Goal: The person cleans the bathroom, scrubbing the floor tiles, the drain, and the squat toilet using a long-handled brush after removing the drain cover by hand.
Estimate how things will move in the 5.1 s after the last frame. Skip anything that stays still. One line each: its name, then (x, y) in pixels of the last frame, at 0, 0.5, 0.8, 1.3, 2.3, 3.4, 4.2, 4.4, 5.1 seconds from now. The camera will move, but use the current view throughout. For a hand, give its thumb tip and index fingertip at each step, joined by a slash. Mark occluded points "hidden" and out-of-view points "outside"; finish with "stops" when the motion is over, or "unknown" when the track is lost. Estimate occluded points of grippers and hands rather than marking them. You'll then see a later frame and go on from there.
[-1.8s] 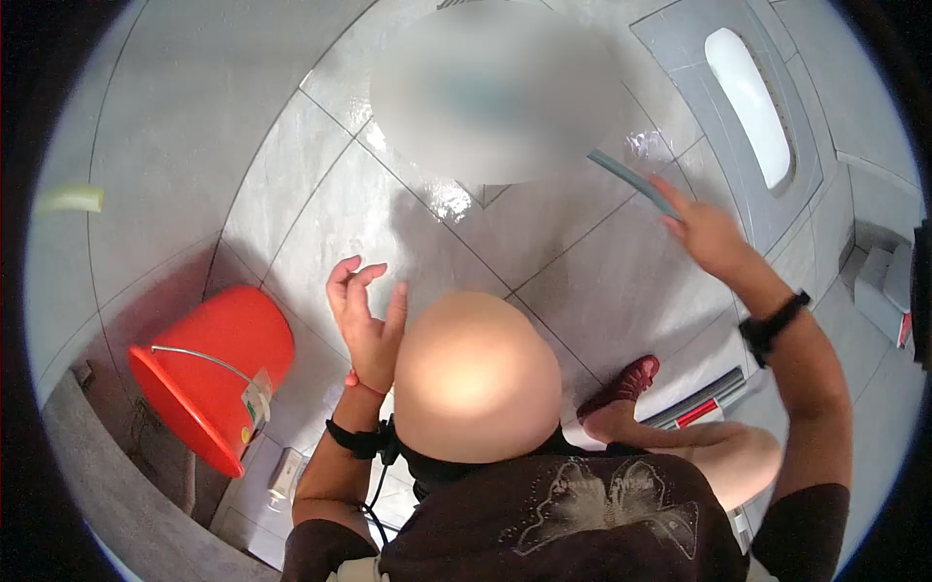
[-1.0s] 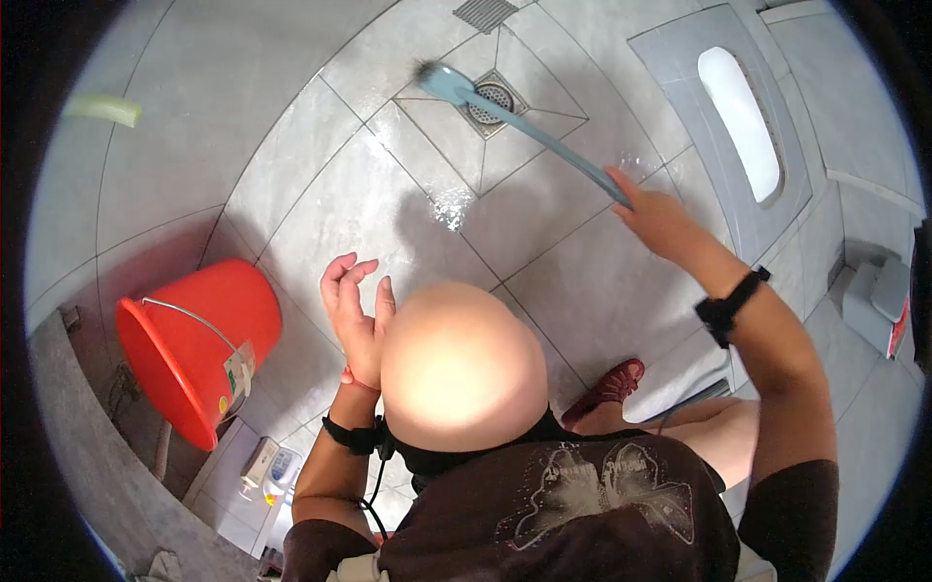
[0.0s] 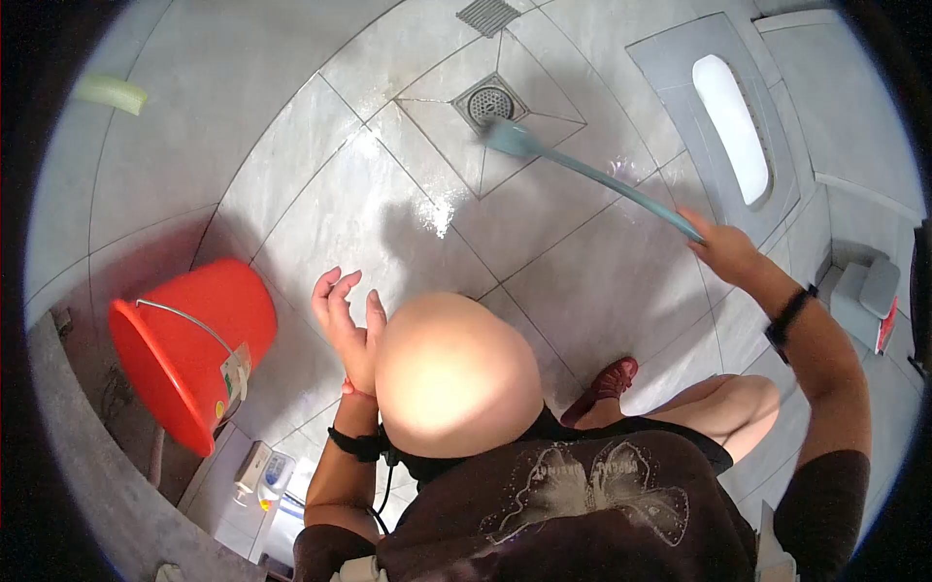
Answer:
long-handled blue-gray scrub brush: (585, 170) (607, 152) (525, 105) (557, 99) (577, 191) (527, 136) (499, 119) (582, 161) (523, 126)
round perforated metal drain cover: (491, 106) (491, 106) (491, 106) (491, 106) (410, 92) (389, 147) (393, 115) stops
left hand: (372, 298)/(358, 278) (380, 292)/(368, 271) (395, 220)/(388, 207) (470, 131)/(468, 118) (409, 97)/(406, 93) (385, 154)/(383, 149) (433, 229)/(425, 211) (429, 226)/(421, 204) (376, 238)/(364, 195)
right hand: (680, 234)/(668, 200) (684, 221)/(677, 189) (627, 199)/(624, 167) (607, 205)/(610, 187) (628, 291)/(636, 270) (618, 222)/(619, 204) (590, 198)/(597, 186) (655, 243)/(663, 234) (632, 201)/(641, 189)

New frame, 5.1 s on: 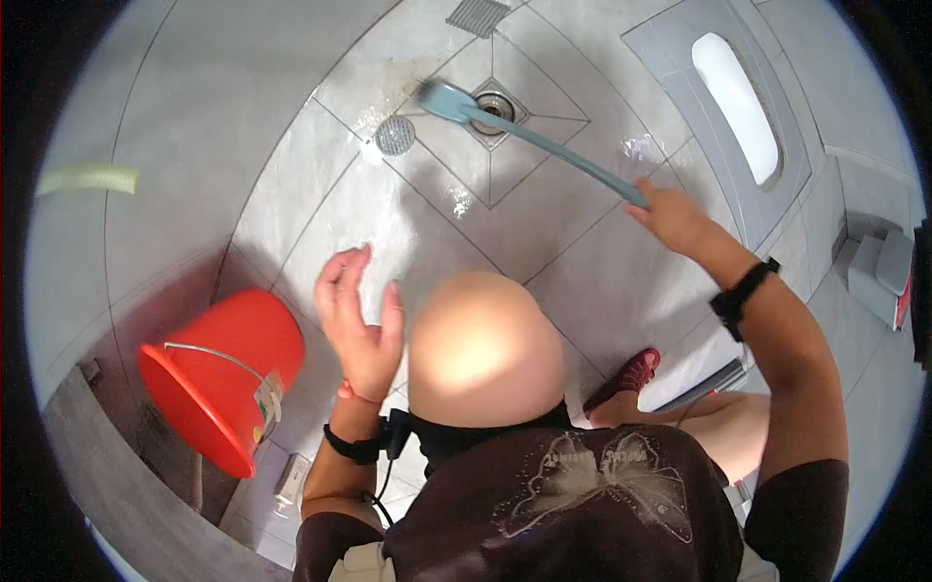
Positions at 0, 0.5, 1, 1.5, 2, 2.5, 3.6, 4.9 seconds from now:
long-handled blue-gray scrub brush: (530, 137) (605, 165) (632, 123) (574, 132) (692, 81) (746, 197) (737, 304) (772, 374)
left hand: (388, 289)/(369, 252) (348, 427)/(304, 367) (345, 518)/(282, 440) outside/(302, 548) outside/(337, 557) (440, 574)/(369, 530) unknown
right hand: (648, 212)/(658, 197) (695, 231)/(704, 216) (717, 182)/(724, 161) (690, 183)/(698, 162) (738, 167)/(746, 165) (742, 289)/(744, 283) (720, 373)/(716, 378) (745, 390)/(727, 404)

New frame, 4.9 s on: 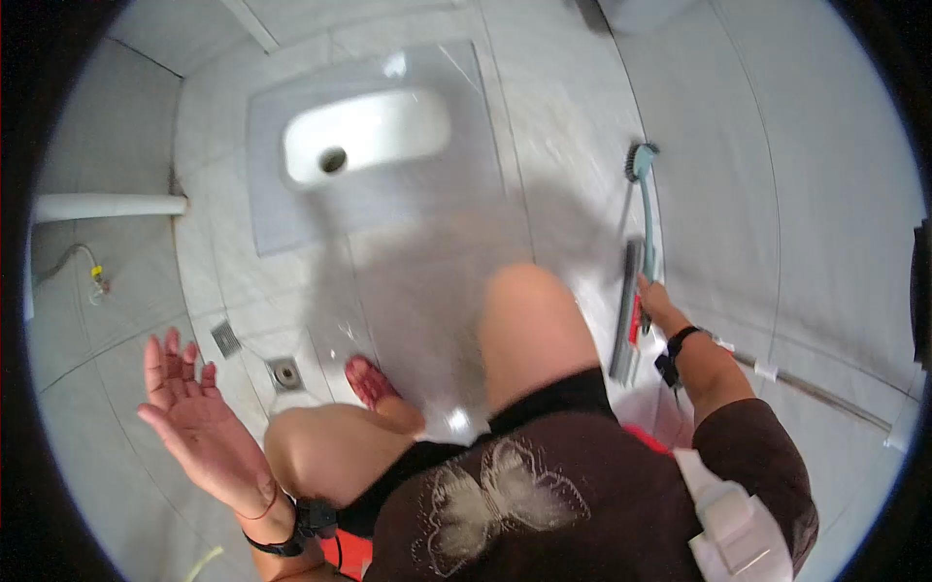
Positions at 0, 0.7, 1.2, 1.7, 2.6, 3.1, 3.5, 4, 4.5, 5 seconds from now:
long-handled blue-gray scrub brush: (648, 218) (412, 74) (204, 190) (178, 209) (164, 265) (163, 278) (167, 277) (178, 267) (179, 262) (201, 250)
left hand: (135, 412)/(153, 338) (101, 338)/(96, 320) (176, 359)/(171, 346) (177, 428)/(173, 417) (182, 443)/(181, 432) (182, 449)/(182, 436) (184, 456)/(185, 441) (184, 451)/(185, 436) (188, 456)/(187, 440) (189, 458)/(188, 443)
right hand: (634, 273)/(639, 298) (419, 104)/(435, 101) (240, 204)/(243, 184) (196, 229)/(202, 224) (170, 281)/(174, 288) (167, 295)/(175, 298) (173, 297)/(182, 302) (188, 290)/(199, 296) (191, 286)/(202, 294) (227, 279)/(244, 278)

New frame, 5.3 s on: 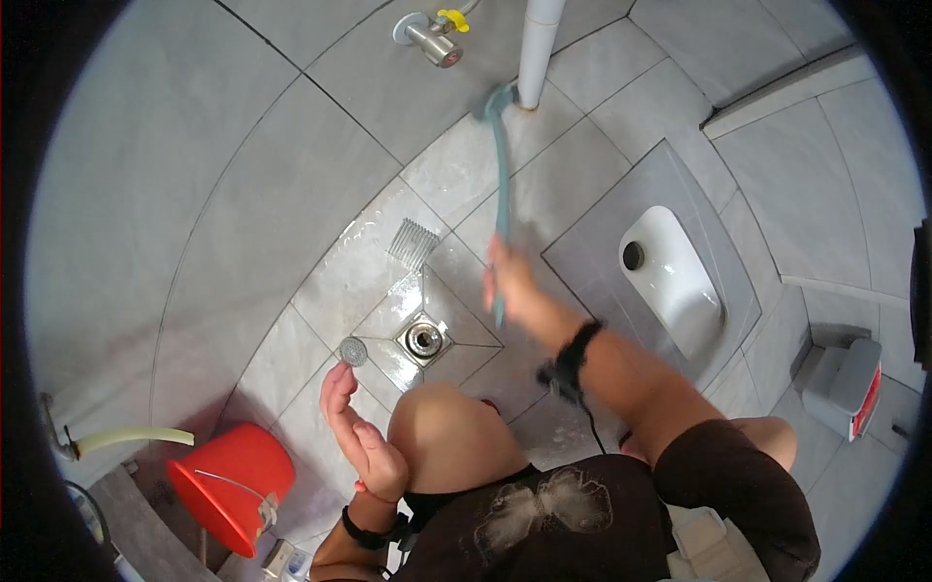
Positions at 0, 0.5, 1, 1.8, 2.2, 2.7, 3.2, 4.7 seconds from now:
long-handled blue-gray scrub brush: (504, 186) (507, 163) (534, 172) (521, 193) (501, 212) (526, 182) (529, 181) (514, 200)
left hand: (362, 426)/(343, 372) (355, 428)/(340, 379) (333, 433)/(319, 380) (344, 426)/(332, 370) (347, 423)/(336, 366) (362, 423)/(349, 365) (359, 427)/(352, 371) (371, 388)/(372, 339)
right hand: (486, 236)/(484, 261) (491, 197)/(486, 216) (537, 200)/(539, 192) (533, 230)/(522, 239) (506, 256)/(508, 269) (540, 223)/(527, 244) (541, 224)/(531, 244) (539, 251)/(527, 233)

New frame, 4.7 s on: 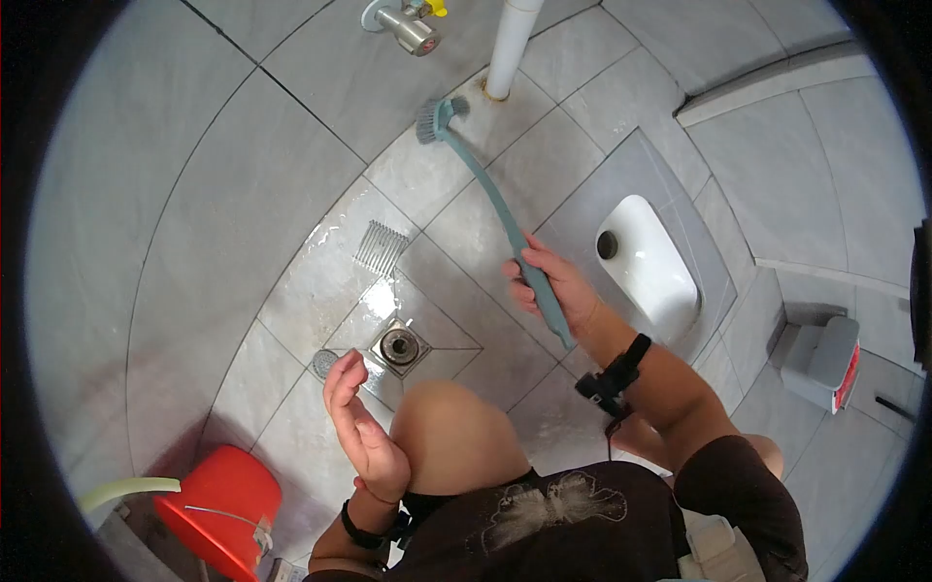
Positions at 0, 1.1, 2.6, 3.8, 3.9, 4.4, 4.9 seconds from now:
long-handled blue-gray scrub brush: (494, 199) (424, 182) (602, 107) (589, 140) (591, 152) (482, 164) (434, 190)
left hand: (365, 423)/(356, 366) (395, 261)/(398, 284) (621, 572)/(552, 552) outside outside outside outside
right hand: (524, 253)/(508, 233) (389, 204)/(402, 213) (630, 130)/(646, 148) (602, 155)/(607, 180) (600, 165)/(604, 192) (484, 147)/(475, 176) (445, 162)/(424, 184)

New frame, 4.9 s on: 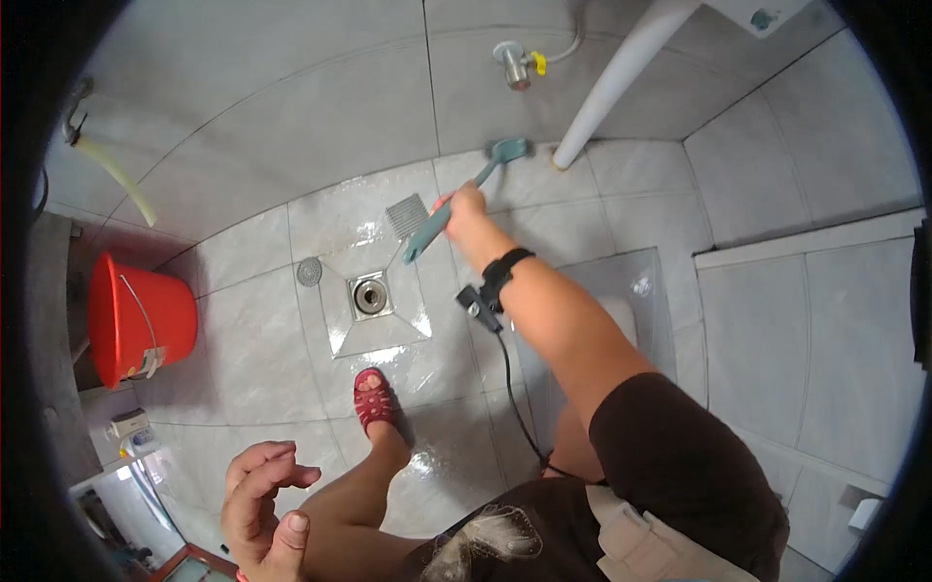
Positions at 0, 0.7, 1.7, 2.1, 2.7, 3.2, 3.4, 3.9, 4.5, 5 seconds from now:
long-handled blue-gray scrub brush: (469, 189) (454, 230) (637, 251) (669, 317) (680, 330) (703, 405) (707, 396) (653, 420) (604, 385) (597, 386)
left hand: (306, 520)/(287, 462) (283, 516)/(269, 458) (327, 512)/(303, 457) (341, 467)/(319, 414) (415, 425)/(398, 381) (445, 398)/(425, 365) (463, 396)/(444, 361) (547, 337)/(529, 309) (558, 324)/(538, 298) (585, 331)/(567, 306)
right hand: (487, 175)/(465, 182) (442, 242)/(433, 266) (637, 289)/(637, 291) (668, 360)/(665, 362) (663, 367)/(663, 364) (693, 441)/(693, 444) (696, 437)/(697, 429) (659, 459)/(664, 462) (619, 422)/(621, 426) (608, 439)/(608, 441)

